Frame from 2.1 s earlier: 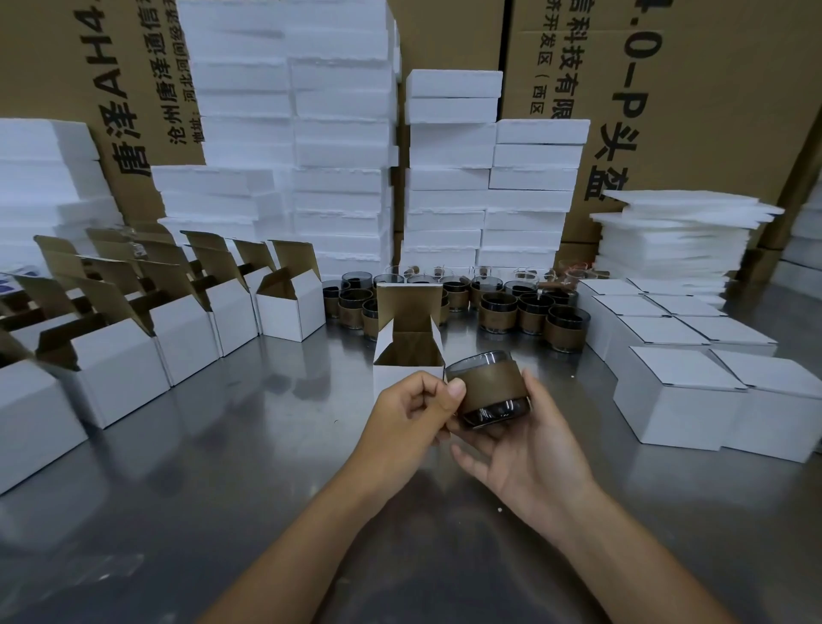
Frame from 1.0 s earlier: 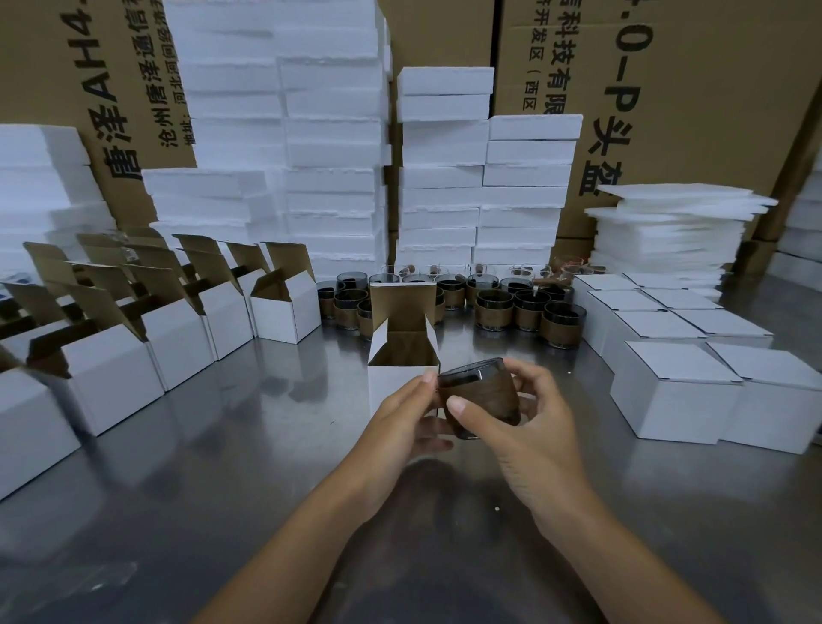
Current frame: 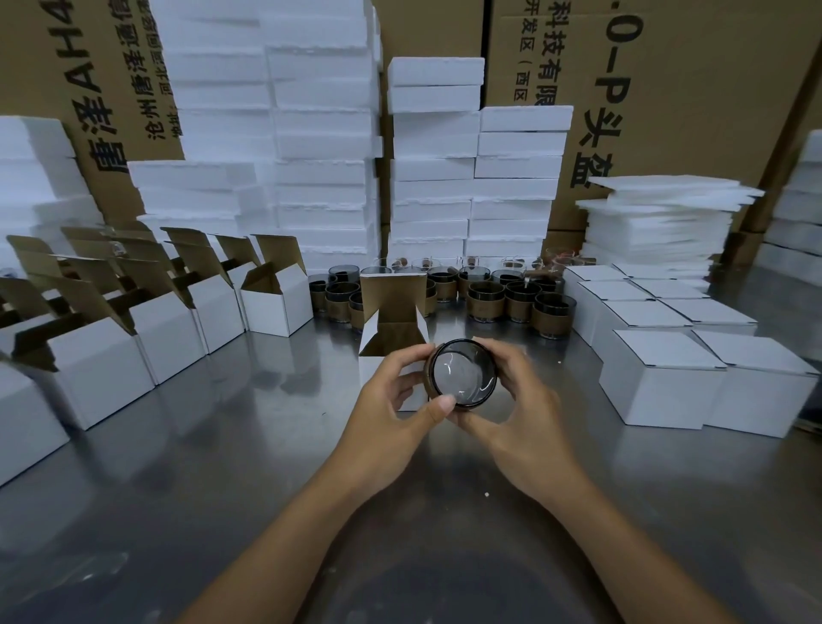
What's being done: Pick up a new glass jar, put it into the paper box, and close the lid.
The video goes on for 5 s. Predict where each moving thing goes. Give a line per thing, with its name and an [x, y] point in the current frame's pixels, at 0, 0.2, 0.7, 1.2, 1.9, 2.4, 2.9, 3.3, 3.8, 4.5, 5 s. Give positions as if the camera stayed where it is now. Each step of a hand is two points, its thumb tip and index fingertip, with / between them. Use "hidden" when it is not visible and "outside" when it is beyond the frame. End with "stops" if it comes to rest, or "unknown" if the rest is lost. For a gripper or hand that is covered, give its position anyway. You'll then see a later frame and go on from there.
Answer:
smoked glass jar with brown sleeve: [461, 373] [458, 371] [469, 379] [471, 395] [481, 366] [477, 358] [475, 344] [491, 340] [480, 355] [476, 384] hidden
small white paper box: [390, 345] [390, 345] [390, 345] [390, 345] [390, 345] [397, 364] [468, 409] [472, 411] [470, 410] [475, 408] [469, 412]
left hand: [455, 399]/[441, 349] [449, 383]/[440, 342] [441, 374]/[450, 356] [447, 380]/[456, 370] [431, 362]/[426, 340] [389, 364]/[391, 353] [454, 402]/[451, 392] [467, 409]/[457, 400] [463, 404]/[457, 398] [455, 373]/[454, 333] [440, 370]/[417, 324]
right hand: [439, 409]/[466, 346] [437, 405]/[460, 339] [480, 353]/[460, 367] [482, 352]/[453, 391] [468, 380]/[489, 338] [458, 375]/[484, 326] [455, 372]/[478, 312] [463, 368]/[525, 293] [461, 386]/[478, 382] [521, 344]/[510, 321] [485, 380]/[494, 330]

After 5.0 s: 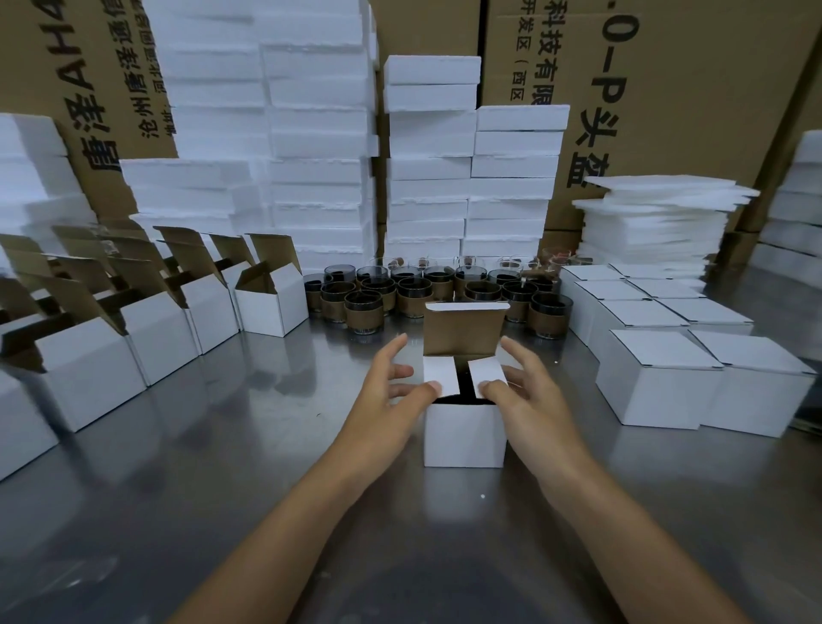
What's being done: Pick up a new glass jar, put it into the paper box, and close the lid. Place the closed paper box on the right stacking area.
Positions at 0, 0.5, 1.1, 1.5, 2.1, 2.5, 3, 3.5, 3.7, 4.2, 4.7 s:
small white paper box: [465, 413] [464, 414] [462, 415] [460, 412] [455, 397] [532, 245] [648, 235] [654, 244] [650, 249] stops
left hand: [435, 371]/[413, 324] [426, 371]/[441, 361] [423, 362]/[441, 357] [423, 376]/[429, 347] [424, 370]/[409, 343] [399, 359]/[410, 349] [406, 390]/[420, 385] [402, 389]/[422, 385] [408, 385]/[415, 378] [383, 367]/[391, 356] [251, 303]/[253, 283]
right hand: [481, 381]/[490, 330] [493, 337]/[476, 344] [447, 388]/[453, 368] [466, 373]/[451, 383] [417, 425]/[451, 351] [514, 269]/[547, 208] [626, 240]/[683, 211] [627, 243]/[693, 212] [599, 182]/[630, 147] [453, 363]/[448, 361] [459, 372]/[451, 373]

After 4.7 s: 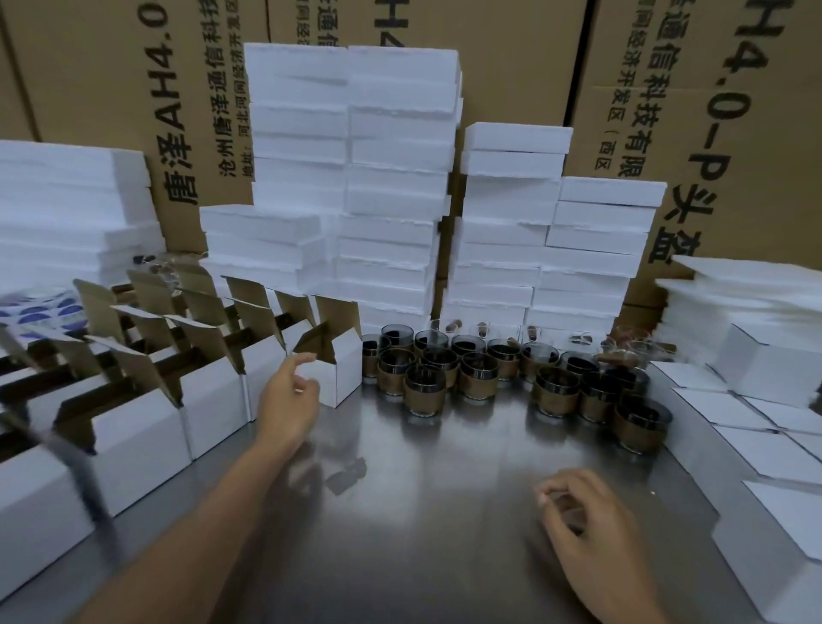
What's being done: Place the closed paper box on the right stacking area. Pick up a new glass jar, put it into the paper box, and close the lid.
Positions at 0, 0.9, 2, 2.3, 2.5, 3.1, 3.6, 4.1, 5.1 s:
small white paper box: [329, 365] [420, 408] [513, 464] [512, 461] [513, 461] [522, 435] stops
smoked glass jar with brown sleeve: [425, 390] [425, 390] [425, 390] [419, 400] [416, 416] [519, 493] [540, 503] [539, 510] [553, 497]
left hand: [309, 375]/[314, 352] [415, 411]/[415, 408] [422, 394]/[415, 365] [427, 407]/[422, 402] [427, 418]/[420, 420] [558, 520]/[500, 442] [529, 509]/[524, 468] [536, 510]/[522, 478] [510, 496]/[525, 479]
right hand: [540, 499]/[535, 504] [535, 500]/[531, 492] [518, 500]/[558, 428] [514, 501]/[554, 429] [517, 500]/[558, 428] [499, 560]/[550, 465] [547, 510]/[565, 482] [537, 514]/[550, 479] [570, 489]/[549, 481]

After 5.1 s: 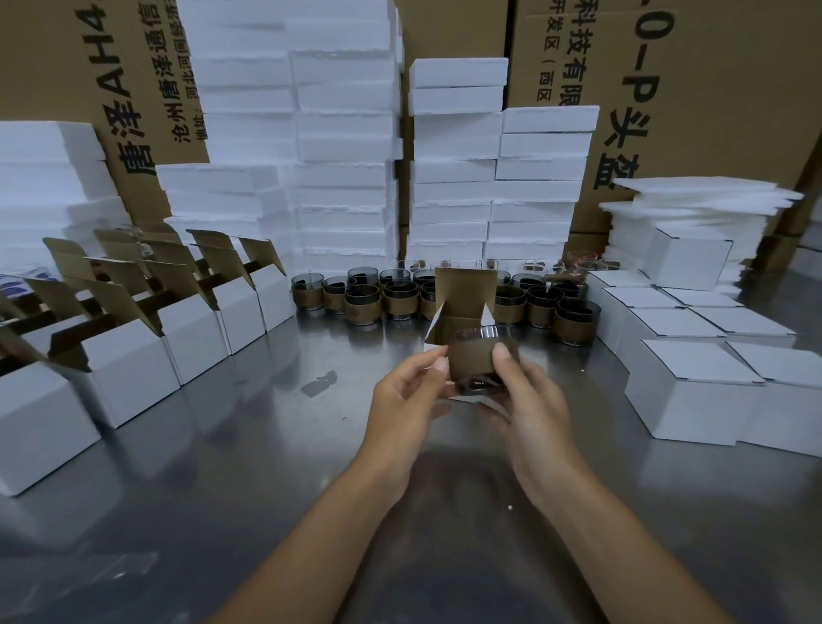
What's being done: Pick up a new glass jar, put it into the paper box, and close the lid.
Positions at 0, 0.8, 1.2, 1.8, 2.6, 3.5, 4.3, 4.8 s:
small white paper box: [460, 323] [460, 323] [460, 323] [460, 323] [460, 323] [460, 323] [454, 377] [494, 409]
smoked glass jar with brown sleeve: [482, 360] [469, 378] [463, 364] [459, 366] [478, 367] [485, 356] [486, 335] [503, 333]
left hand: [444, 360]/[456, 347] [426, 354]/[464, 357] [432, 353]/[454, 338] [435, 356]/[441, 333] [458, 359]/[462, 345] [435, 351]/[451, 336] [451, 370]/[452, 354] [485, 394]/[476, 397]
right hand: [491, 348]/[478, 348] [426, 400]/[483, 347] [438, 400]/[474, 338] [436, 404]/[471, 346] [493, 350]/[480, 340] [464, 365]/[504, 329] [458, 366]/[508, 306] [481, 349]/[527, 299]

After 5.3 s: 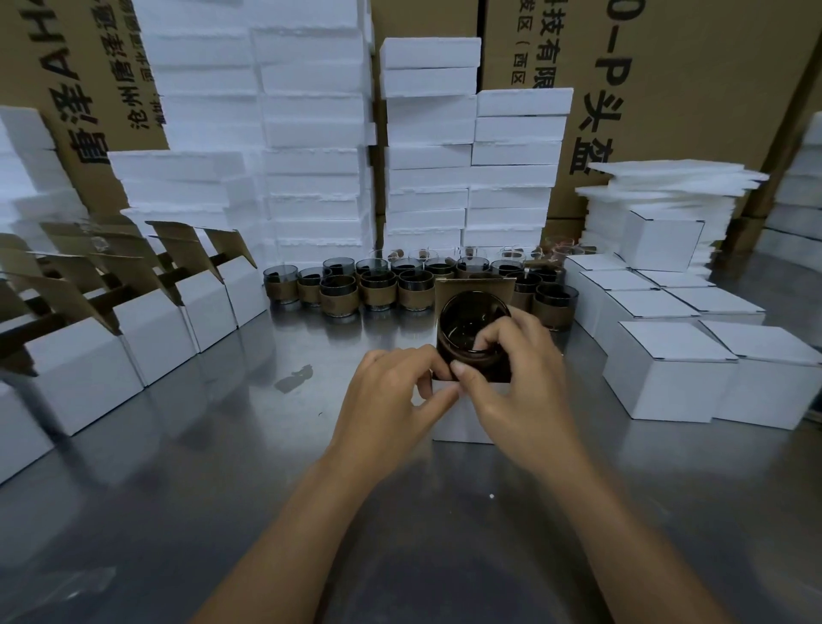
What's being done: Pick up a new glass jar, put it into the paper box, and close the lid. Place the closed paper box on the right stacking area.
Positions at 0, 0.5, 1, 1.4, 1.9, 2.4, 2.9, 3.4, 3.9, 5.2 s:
small white paper box: [466, 396] [466, 391] [468, 389] [463, 391] [463, 393] [460, 393] [455, 390] [457, 385] [522, 268] [607, 241]
smoked glass jar with brown sleeve: [475, 333] [463, 361] [468, 364] hidden hidden hidden hidden hidden hidden hidden
left hand: [461, 382]/[447, 385] [462, 380]/[446, 383] [433, 339]/[418, 304] [440, 357]/[421, 308] [422, 352]/[441, 338] [421, 333]/[443, 342] [425, 355]/[424, 325] [430, 356]/[420, 335] [415, 357]/[421, 348] [424, 370]/[432, 365]
right hand: [455, 365]/[476, 352] [467, 355]/[474, 377] [502, 343]/[521, 320] [484, 358]/[494, 304] [515, 311]/[483, 330] [447, 361]/[464, 342] [483, 352]/[465, 327] [418, 399]/[484, 326] [508, 268]/[555, 226] [537, 214]/[553, 186]

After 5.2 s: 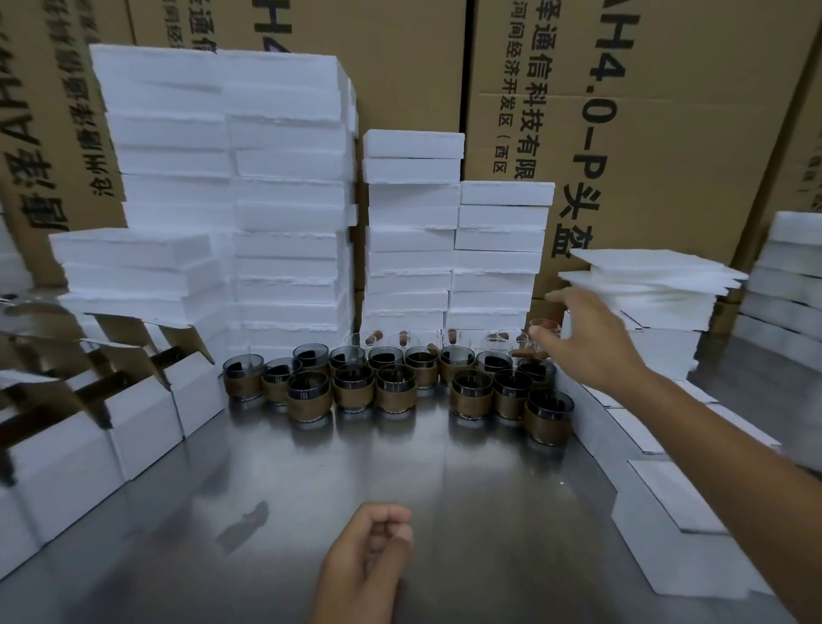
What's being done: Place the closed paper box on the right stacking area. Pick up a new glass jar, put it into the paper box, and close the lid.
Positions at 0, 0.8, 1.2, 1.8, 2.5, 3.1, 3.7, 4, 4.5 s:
small white paper box: [10, 528] [10, 528] [10, 528] outside [362, 521] [433, 515] [428, 506] [422, 506] [420, 505]
left hand: [404, 525]/[415, 524] [363, 542]/[373, 537] [58, 560]/[72, 534] outside [393, 564]/[421, 511] [390, 530]/[406, 511] [410, 529]/[405, 499] [407, 522]/[400, 492] [403, 521]/[395, 501]
right hand: [530, 325]/[545, 293] [438, 562]/[430, 576] [440, 568]/[432, 579] [456, 570]/[445, 592] outside/[425, 495] [417, 563]/[466, 453] [541, 469]/[552, 429] [537, 445]/[554, 401] [525, 437]/[544, 429]

